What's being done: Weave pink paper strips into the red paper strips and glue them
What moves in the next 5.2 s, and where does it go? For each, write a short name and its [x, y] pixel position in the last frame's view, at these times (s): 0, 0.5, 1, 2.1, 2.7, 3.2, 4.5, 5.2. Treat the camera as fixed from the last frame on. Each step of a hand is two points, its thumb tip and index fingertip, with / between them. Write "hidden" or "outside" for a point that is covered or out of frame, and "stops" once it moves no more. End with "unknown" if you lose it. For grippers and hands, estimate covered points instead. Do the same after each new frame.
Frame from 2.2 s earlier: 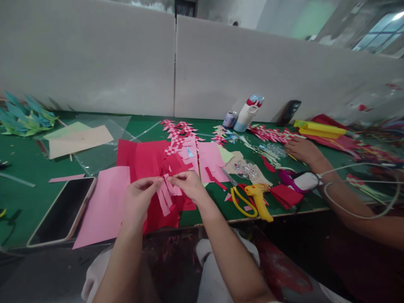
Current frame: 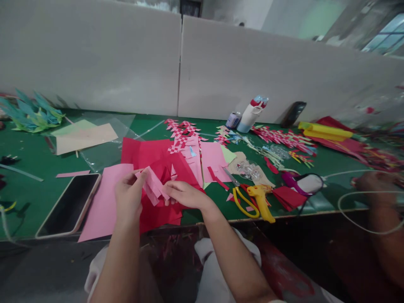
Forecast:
bunch of pink paper strips folded over a red strip: [154, 185] [154, 185] [154, 187] [163, 190] [164, 190] [164, 190] [165, 192] [151, 188]
left hand: [148, 170]/[145, 170] [150, 170]/[147, 169] [150, 170]/[147, 170] [163, 176]/[157, 174] [163, 176]/[158, 174] [164, 176]/[159, 174] [166, 178]/[162, 175] [150, 173]/[147, 171]
right hand: [161, 190]/[165, 199] [162, 193]/[161, 202] [160, 195]/[164, 208] [161, 191]/[173, 195] [161, 192]/[172, 196] [161, 193]/[173, 197] [164, 184]/[179, 192] [176, 176]/[173, 182]

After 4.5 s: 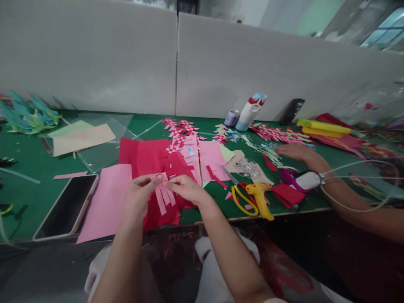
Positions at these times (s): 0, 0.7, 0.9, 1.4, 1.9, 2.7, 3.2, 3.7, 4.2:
bunch of pink paper strips folded over a red strip: [163, 192] [149, 189] [137, 192] [119, 211] [124, 222] [185, 194] [184, 191] [187, 193] [184, 191]
folded red paper strip: hidden hidden hidden [164, 186] [185, 179] [225, 162] [210, 162] [200, 194] [197, 208]
left hand: [164, 178]/[160, 175] [147, 173]/[145, 172] [133, 175]/[132, 175] [128, 184]/[127, 181] [130, 189]/[128, 194] [190, 181]/[184, 183] [183, 176]/[176, 173] [190, 192]/[187, 204] [185, 194]/[182, 194]
right hand: [162, 184]/[177, 191] [174, 176]/[171, 182] [184, 170]/[181, 174] [169, 187]/[166, 182] [183, 170]/[182, 166] [230, 157]/[225, 157] [216, 173]/[213, 170] [196, 197]/[192, 192] [192, 198]/[188, 196]

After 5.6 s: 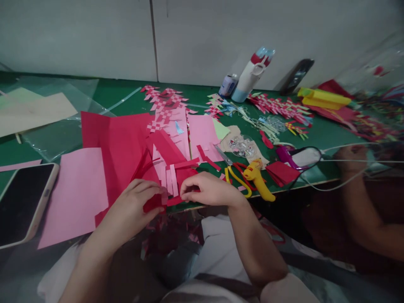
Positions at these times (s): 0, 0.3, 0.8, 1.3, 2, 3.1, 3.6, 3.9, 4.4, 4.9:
folded red paper strip: [174, 201] [173, 201] [174, 202] [175, 203] [175, 202] [175, 202] [175, 202] [170, 205] [163, 204] [163, 200]
left hand: [162, 206]/[166, 193] [163, 204]/[167, 193] [163, 204]/[168, 196] [164, 203]/[169, 194] [162, 203]/[169, 196] [165, 201]/[167, 197] [161, 196]/[165, 197] [160, 195]/[162, 195] [158, 197]/[164, 200] [156, 203]/[164, 193]
right hand: [184, 198]/[184, 200] [184, 198]/[183, 201] [186, 198]/[184, 202] [184, 201]/[183, 201] [184, 203]/[184, 201] [184, 203]/[185, 201] [185, 202]/[185, 201] [175, 204]/[175, 205] [167, 197]/[167, 200] [168, 193]/[169, 196]

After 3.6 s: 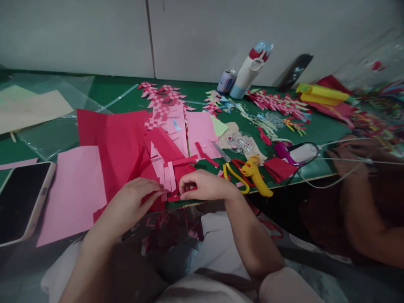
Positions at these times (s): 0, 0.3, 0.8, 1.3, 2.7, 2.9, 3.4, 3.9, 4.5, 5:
folded red paper strip: [173, 199] [168, 202] [161, 201] [161, 197] [169, 188] [174, 183] [178, 186] [178, 184] [177, 188] [168, 188]
left hand: [159, 193]/[163, 194] [158, 191]/[160, 192] [156, 194]/[162, 197] [154, 200]/[162, 190] [157, 195]/[165, 195] [161, 194]/[166, 194] [162, 190]/[166, 184] [165, 190]/[166, 185] [162, 185]/[160, 187] [160, 184]/[161, 185]
right hand: [183, 198]/[183, 197] [174, 201]/[174, 202] [165, 194]/[165, 197] [166, 189]/[168, 193] [168, 180]/[170, 183] [171, 167]/[171, 175] [177, 164]/[176, 166] [190, 183]/[189, 182] [177, 188]/[180, 186] [171, 191]/[172, 188]

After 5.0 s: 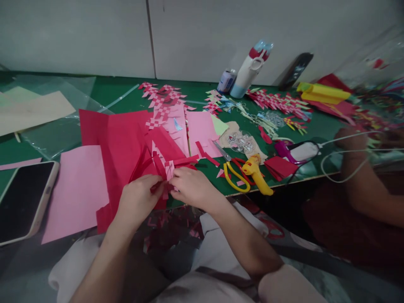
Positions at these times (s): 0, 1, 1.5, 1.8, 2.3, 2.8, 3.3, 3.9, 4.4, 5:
folded red paper strip: [169, 187] [179, 184] [178, 180] [176, 185] [177, 184] [179, 179] [180, 181] [178, 178] [177, 175] [177, 173]
left hand: [161, 183]/[162, 183] [166, 190]/[167, 188] [165, 191]/[170, 189] [159, 190]/[164, 189] [158, 191]/[166, 189] [153, 192]/[164, 196] [148, 195]/[164, 196] [152, 199]/[167, 200] [153, 196]/[166, 197] [159, 187]/[167, 180]
right hand: [172, 190]/[173, 187] [178, 172]/[175, 175] [178, 178]/[174, 176] [175, 184]/[174, 185] [176, 193]/[174, 188] [185, 187]/[181, 180] [186, 184]/[186, 180] [186, 179]/[185, 175] [184, 177]/[183, 172] [182, 176]/[181, 168]

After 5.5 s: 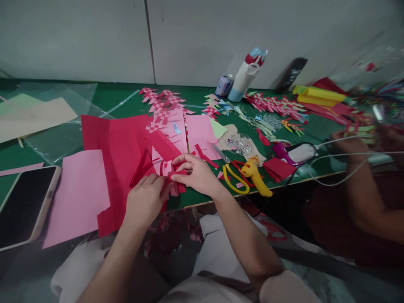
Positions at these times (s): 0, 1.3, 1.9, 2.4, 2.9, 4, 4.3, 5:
folded red paper strip: [177, 173] [176, 182] [172, 179] [174, 176] [171, 178] [174, 173] [176, 172] [181, 176]
left hand: [169, 184]/[163, 182] [162, 179]/[161, 184] [162, 179]/[162, 183] [166, 180]/[163, 182] [170, 183]/[164, 182] [164, 189]/[165, 177] [156, 192]/[162, 185] [162, 192]/[168, 180]
right hand: [171, 176]/[174, 166] [171, 189]/[174, 183] [172, 179]/[174, 184] [176, 175]/[173, 178] [172, 177]/[172, 179] [172, 170]/[173, 172] [176, 169]/[172, 168] [179, 167]/[179, 167]

